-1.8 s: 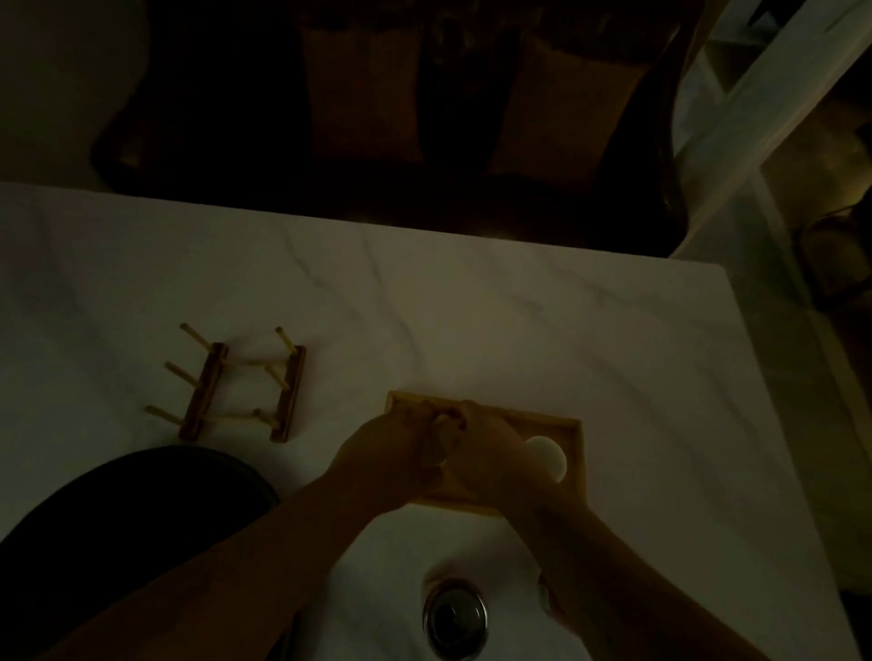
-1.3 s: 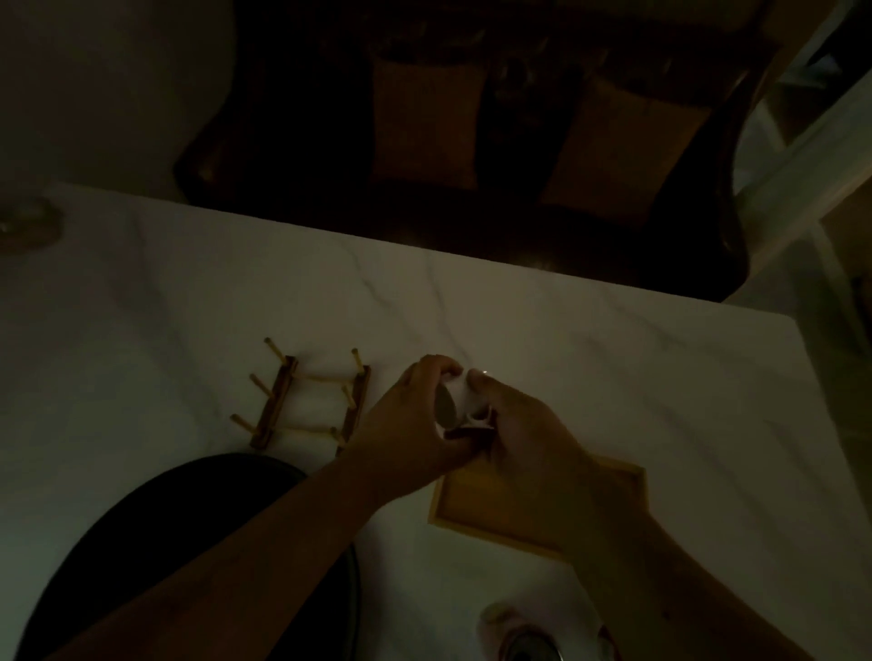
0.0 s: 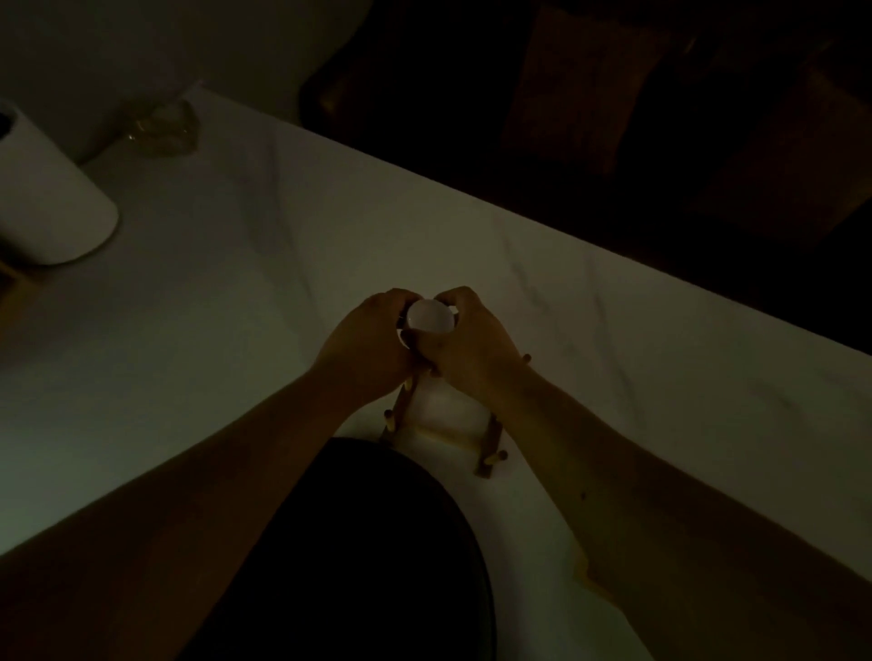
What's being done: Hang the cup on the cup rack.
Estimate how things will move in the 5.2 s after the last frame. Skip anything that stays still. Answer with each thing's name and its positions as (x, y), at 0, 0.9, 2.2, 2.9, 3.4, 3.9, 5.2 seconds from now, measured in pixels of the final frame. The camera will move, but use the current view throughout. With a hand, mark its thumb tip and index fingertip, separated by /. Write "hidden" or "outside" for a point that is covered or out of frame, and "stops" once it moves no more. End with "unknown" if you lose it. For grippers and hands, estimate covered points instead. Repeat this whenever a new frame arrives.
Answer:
small white cup: (786, 618) (786, 618) outside (690, 417) (583, 331) (538, 340) hidden
left hand: (433, 353)/(424, 309) (729, 464)/(666, 341) outside (720, 475)/(697, 387) (586, 369)/(579, 305) (539, 369)/(534, 319) (726, 457)/(670, 341)
right hand: (402, 329)/(434, 302) (776, 466)/(808, 379) outside/(865, 584) (702, 394)/(706, 391) (570, 333)/(598, 304) (521, 345)/(547, 320) (719, 432)/(737, 347)

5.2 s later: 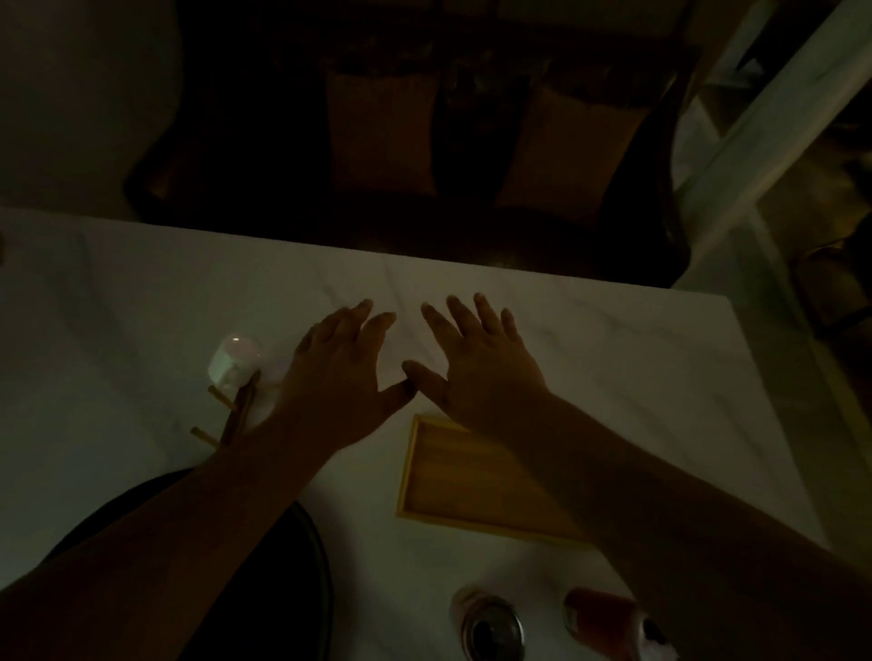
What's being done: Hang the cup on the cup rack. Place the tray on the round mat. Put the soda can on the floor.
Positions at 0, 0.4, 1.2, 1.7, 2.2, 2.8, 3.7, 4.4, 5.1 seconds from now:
rectangular wooden tray: (490, 484) (490, 484) (490, 474) (497, 431) (392, 444) (194, 590) (179, 633) (162, 639) (162, 639)
left hand: (419, 376)/(385, 310) (479, 411)/(443, 349) (443, 456)/(418, 458) (392, 425)/(386, 415) (216, 440)/(211, 419) outside (40, 654)/(48, 645) (333, 642)/(320, 521) outside/(503, 570)
right hand: (408, 360)/(429, 301) (560, 394)/(582, 351) (602, 494)/(591, 499) (628, 457)/(615, 443) (536, 463)/(525, 434) (282, 606)/(294, 559) outside/(264, 647) (444, 598)/(463, 496) outside/(660, 570)

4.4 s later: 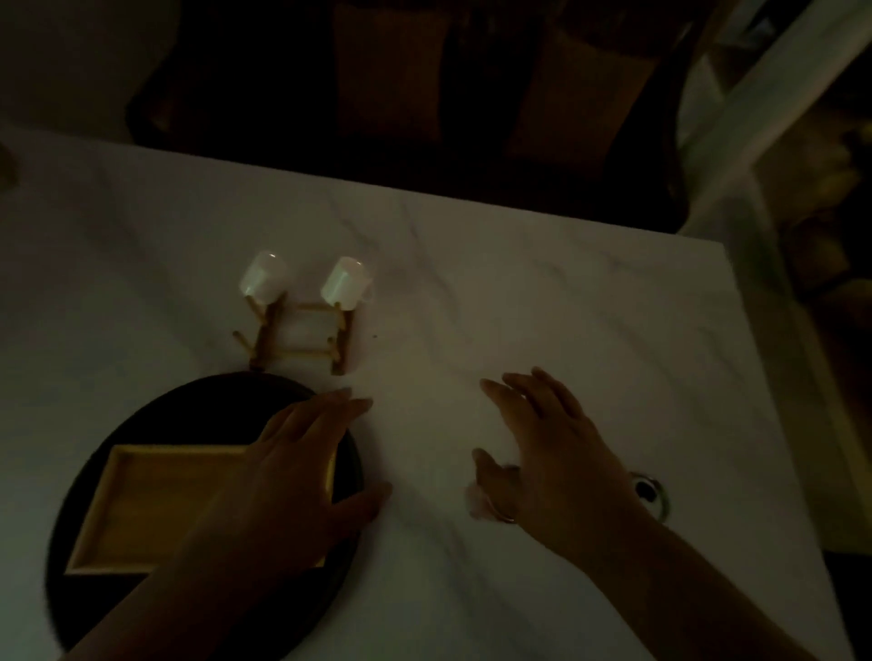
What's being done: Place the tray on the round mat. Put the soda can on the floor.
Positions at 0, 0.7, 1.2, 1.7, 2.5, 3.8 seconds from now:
red soda can: (488, 499) (488, 499) (503, 486) (438, 433) outside outside
red soda can: (643, 496) (643, 496) (634, 499) (583, 456) (180, 458) outside
left hand: (383, 482)/(365, 396) (532, 548)/(520, 444) (510, 523)/(513, 450) (450, 461)/(435, 385) (28, 546)/outside outside
right hand: (476, 450)/(489, 379) (639, 526)/(651, 445) (623, 525)/(639, 460) (575, 487)/(585, 419) (174, 507)/(189, 425) outside

